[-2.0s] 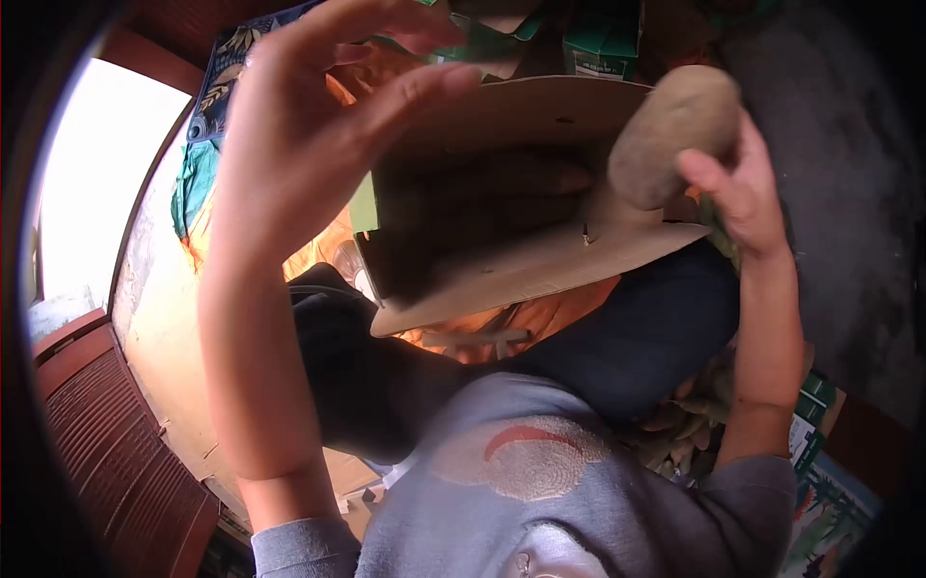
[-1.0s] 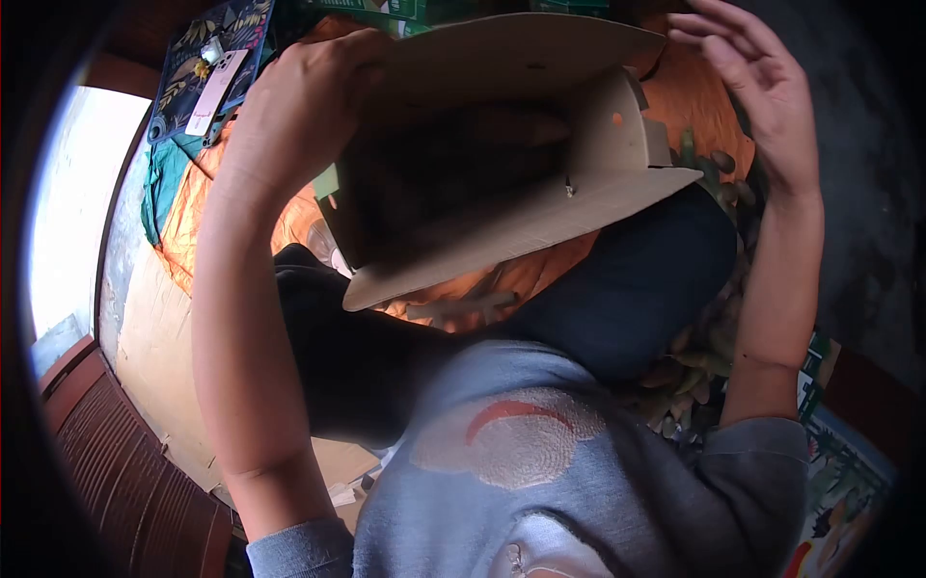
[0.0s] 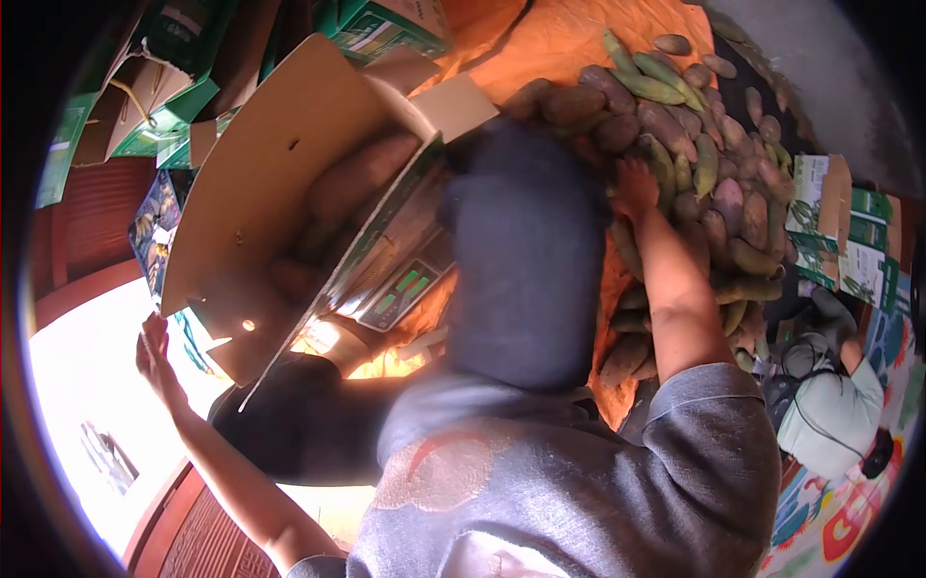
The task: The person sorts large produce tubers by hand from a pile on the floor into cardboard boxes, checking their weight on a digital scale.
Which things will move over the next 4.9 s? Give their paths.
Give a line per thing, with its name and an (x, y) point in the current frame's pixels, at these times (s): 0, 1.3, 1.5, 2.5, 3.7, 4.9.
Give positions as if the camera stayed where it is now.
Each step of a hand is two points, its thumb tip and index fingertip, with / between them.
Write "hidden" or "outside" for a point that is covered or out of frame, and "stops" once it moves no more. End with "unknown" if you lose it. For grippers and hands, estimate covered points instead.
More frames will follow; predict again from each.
cardboard box with smooth rounded flaps: (318, 210) (319, 225) (312, 237) stops
green tuber with long root: hidden outside (371, 107) hidden hidden (324, 236)
long green tuber: (747, 290) (747, 290) (747, 290) (747, 290) (747, 290) (740, 264)
left hand: (142, 329)/(150, 313) (172, 258)/(172, 244) (168, 270)/(167, 258) (157, 276)/(156, 253) (141, 275)/(148, 252) (125, 286)/(133, 265)
right hand: (623, 183)/(620, 164) (568, 8)/outside (273, 202)/(227, 151) outside (567, 280)/(574, 282) (737, 278)/(754, 267)

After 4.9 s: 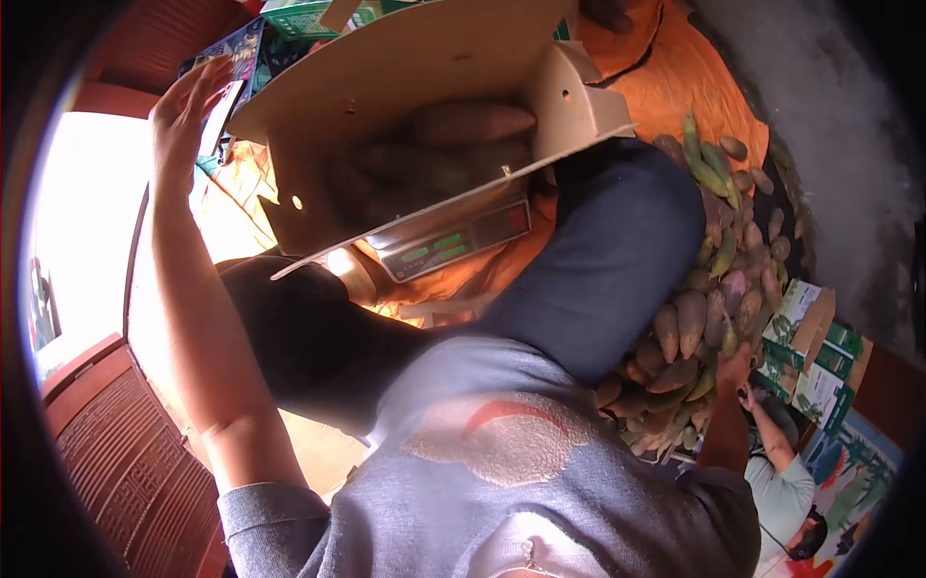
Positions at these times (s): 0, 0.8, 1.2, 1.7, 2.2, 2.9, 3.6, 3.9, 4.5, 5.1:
cardboard box with smooth rounded flaps: (427, 137) (418, 143) (417, 142) (423, 153) (423, 153) (423, 153) (426, 128) (419, 122) (296, 138) (152, 349)
long green tuber: (728, 341) (452, 76) (388, 182) (431, 189) (431, 189) (431, 189) (431, 189) hidden hidden hidden
left hand: (209, 68)/(224, 59) (272, 87)/(279, 75) (270, 88)/(276, 76) (265, 83)/(271, 85) (241, 65)/(254, 50) (244, 62)/(258, 48) (270, 76)/(273, 60) (287, 100)/(285, 92) (186, 133)/(180, 129) (122, 396)/(125, 399)
right hand: (724, 350)/(740, 345) (420, 99)/(413, 40) (393, 187)/(376, 159) (597, 30)/(595, 6) (685, 100)/(688, 85) (672, 106)/(670, 94) (597, 169)/(601, 113) (602, 148)/(584, 137) (407, 98)/(388, 112) (163, 353)/(166, 354)

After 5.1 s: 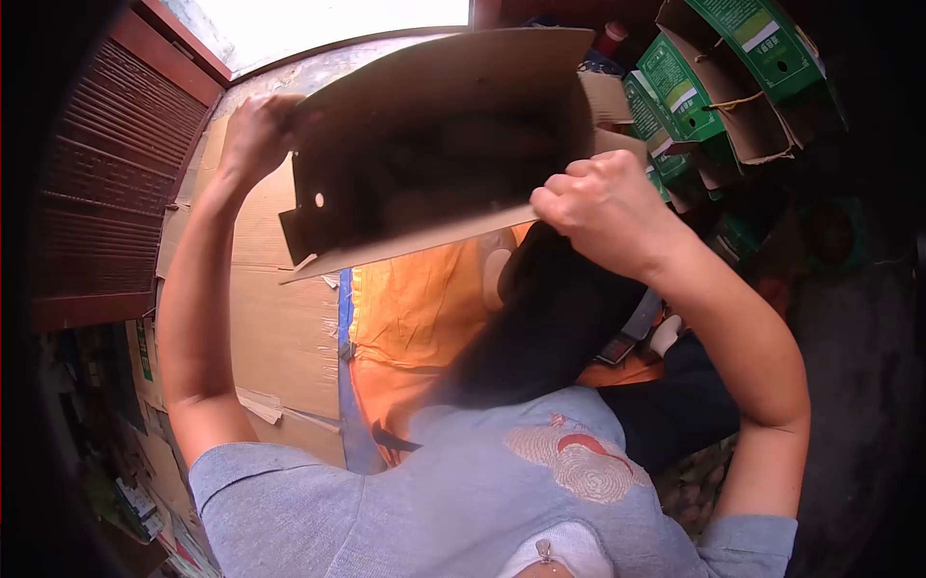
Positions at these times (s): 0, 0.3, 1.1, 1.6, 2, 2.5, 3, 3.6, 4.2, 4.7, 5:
cardboard box with smooth rounded flaps: (441, 152) (309, 283) (436, 369) stops
cardboard box with green end flaps: (754, 235) (754, 235) (754, 235) (754, 235) (753, 235) (763, 259) (795, 307) (718, 264) (667, 258) (663, 263) (661, 263)
left hand: (315, 112)/(305, 117) (222, 238)/(209, 239) (272, 148)/(286, 125) (743, 142)/(766, 125) (713, 174)/(732, 156) (709, 175)/(726, 160) (709, 185)/(726, 172) (699, 174)/(699, 153) (662, 164)/(654, 153) stops
right hand: (564, 206)/(569, 212) (376, 339)/(379, 339) (670, 227)/(670, 209) (773, 267)/(777, 262) (763, 241)/(766, 249) (799, 269)/(796, 275) (838, 306)/(837, 313) (804, 285)/(795, 287) (755, 268)/(742, 268) (753, 269)/(740, 271) (752, 268)/(741, 275)

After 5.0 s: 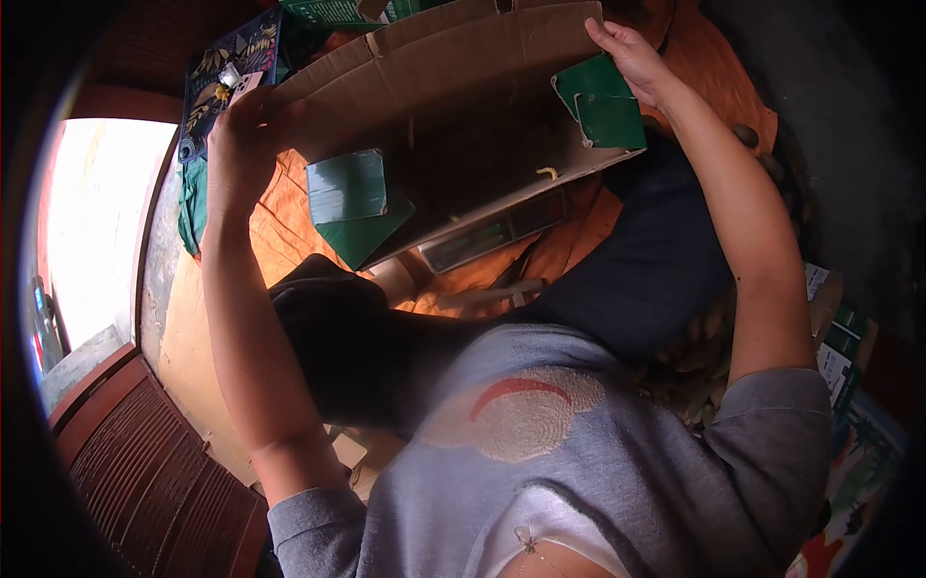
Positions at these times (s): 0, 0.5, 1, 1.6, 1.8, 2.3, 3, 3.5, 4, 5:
plump purple-brown tuber: hidden hidden (732, 307) (718, 295) (714, 289) (724, 269) (441, 159) hidden hidden hidden
left hand: (297, 105)/(288, 98) (299, 104)/(289, 96) (288, 85)/(277, 53) (211, 84)/(215, 59) (212, 91)/(207, 65) (259, 56)/(260, 34) (358, 98)/(344, 87) (348, 106)/(330, 112) (354, 104)/(343, 97) (232, 67)/(237, 48)
right hand: (587, 22)/(583, 42) (588, 21)/(578, 40) (793, 69)/(774, 54) (701, 283)/(729, 279) (703, 295)/(725, 300) (711, 275)/(739, 275) (487, 180)/(477, 131) (435, 203)/(425, 191) (452, 206)/(434, 174) (683, 312)/(707, 303)

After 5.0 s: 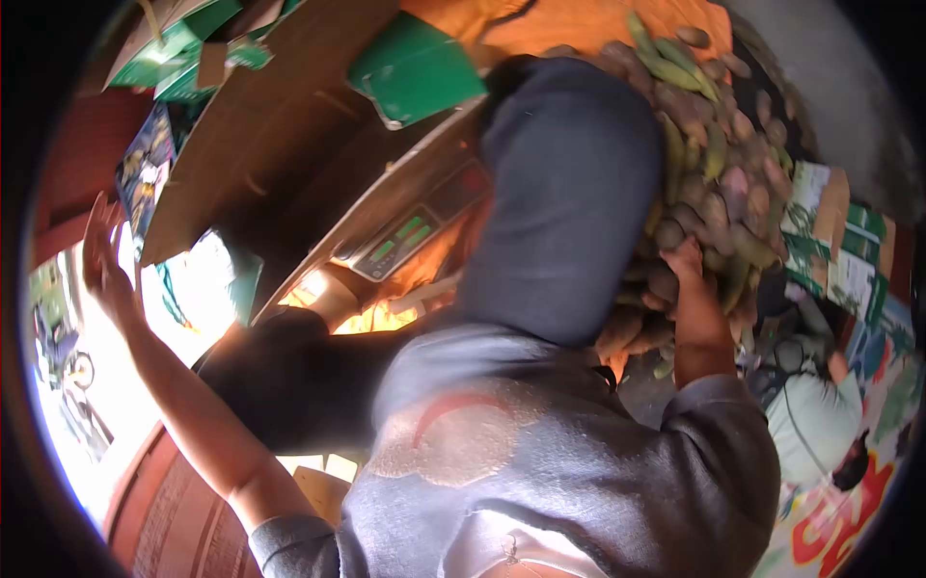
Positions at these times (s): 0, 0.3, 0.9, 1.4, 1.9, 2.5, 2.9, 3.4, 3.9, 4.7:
cardboard box with green end flaps: (304, 159) (304, 159) (304, 159) (306, 177) (310, 183) (303, 167) (303, 167) (303, 167) (303, 167) (301, 184)
oval brown tuber: (670, 237) (672, 241) (737, 117) (243, 207) (308, 187) hidden hidden hidden hidden hidden
rounded reddish-brown tuber: (661, 283) (661, 283) (661, 283) (661, 283) (661, 283) (661, 283) (661, 283) (661, 283) (729, 179) (346, 150)
left hand: (97, 227)/(101, 203) (96, 227)/(97, 207) (127, 194)/(129, 172) (166, 212)/(163, 199) (165, 219)/(165, 209) (157, 208)/(162, 191) (126, 212)/(136, 181) (117, 208)/(122, 178) (140, 196)/(150, 173) (165, 199)/(164, 183)
right hand: (663, 252)/(690, 235) (664, 257)/(686, 241) (735, 139)/(763, 121) (300, 185)/(284, 146) (306, 204)/(283, 194) unknown

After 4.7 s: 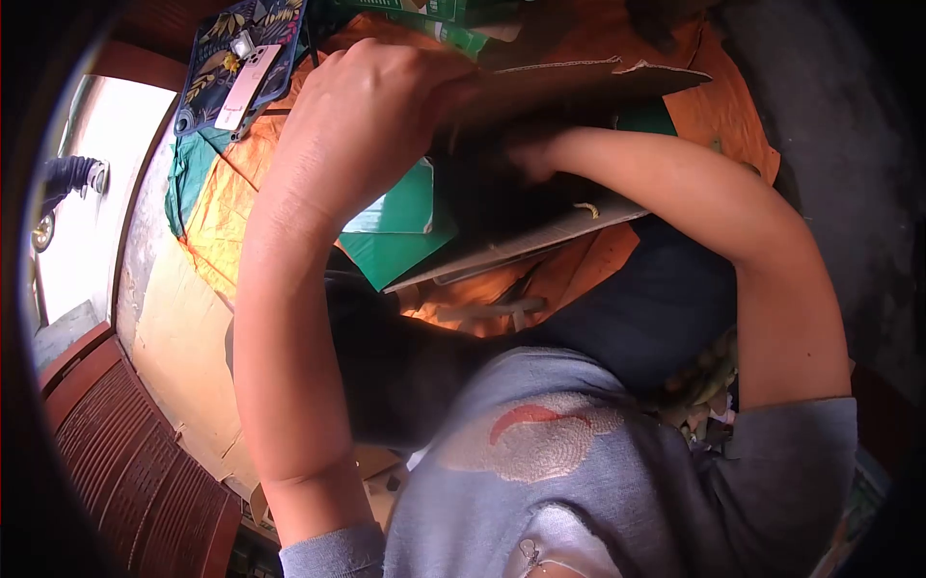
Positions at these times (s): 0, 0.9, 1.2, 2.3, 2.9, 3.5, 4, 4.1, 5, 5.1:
cardboard box with green end flaps: (506, 173) (526, 171) (519, 164) (519, 164) (519, 164) (517, 164) (515, 164) (516, 167) (479, 140) (479, 140)
long purple tuber: (699, 379) (699, 379) (699, 379) (664, 370) (792, 264) (552, 186) hidden hidden hidden hidden
left hand: (448, 89)/(455, 69) (472, 87)/(483, 57) (385, 78)/(396, 57) (399, 67)/(395, 54) (450, 80)/(455, 55) (454, 81)/(447, 66) (456, 75)/(466, 62) (454, 81)/(458, 66) (230, 51)/(250, 14) (225, 54)/(245, 14)
right hand: (521, 188)/(507, 163) (824, 136)/(813, 99) (743, 280)/(743, 263) (661, 371)/(669, 348) (784, 278)/(812, 261) (584, 186)/(534, 154) (542, 171)/(516, 163) (593, 150)/(560, 118) (692, 350)/(695, 349) (684, 364)/(687, 366)

